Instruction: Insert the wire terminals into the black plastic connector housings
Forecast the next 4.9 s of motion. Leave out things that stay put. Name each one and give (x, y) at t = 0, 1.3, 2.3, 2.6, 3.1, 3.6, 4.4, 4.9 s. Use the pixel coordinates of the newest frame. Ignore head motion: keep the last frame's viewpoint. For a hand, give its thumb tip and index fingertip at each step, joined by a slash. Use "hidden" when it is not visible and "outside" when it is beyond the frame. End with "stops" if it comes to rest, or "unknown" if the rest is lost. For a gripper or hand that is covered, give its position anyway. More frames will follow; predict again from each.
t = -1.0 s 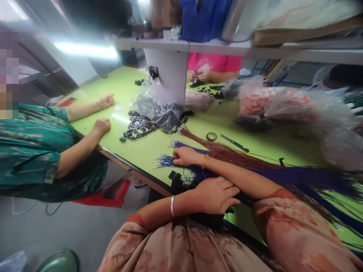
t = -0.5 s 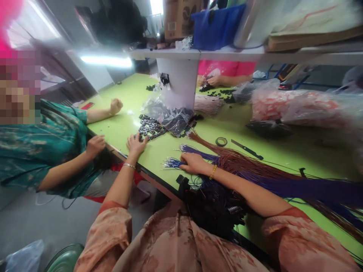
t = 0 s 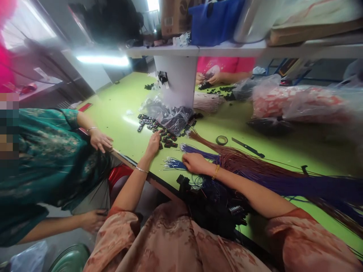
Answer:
left hand: (158, 134)/(161, 132) (177, 152)/(177, 149) (176, 150)/(176, 145) (178, 151)/(178, 149) (178, 152)/(178, 150) (180, 154)/(177, 154) (180, 153)/(177, 153) (181, 151)/(179, 151)
right hand: (185, 163)/(185, 164) (185, 156)/(187, 158) (186, 154)/(188, 158) (185, 155)/(188, 159) (185, 156)/(187, 160) (183, 158)/(185, 161) (196, 148)/(195, 149) (188, 146)/(188, 148)

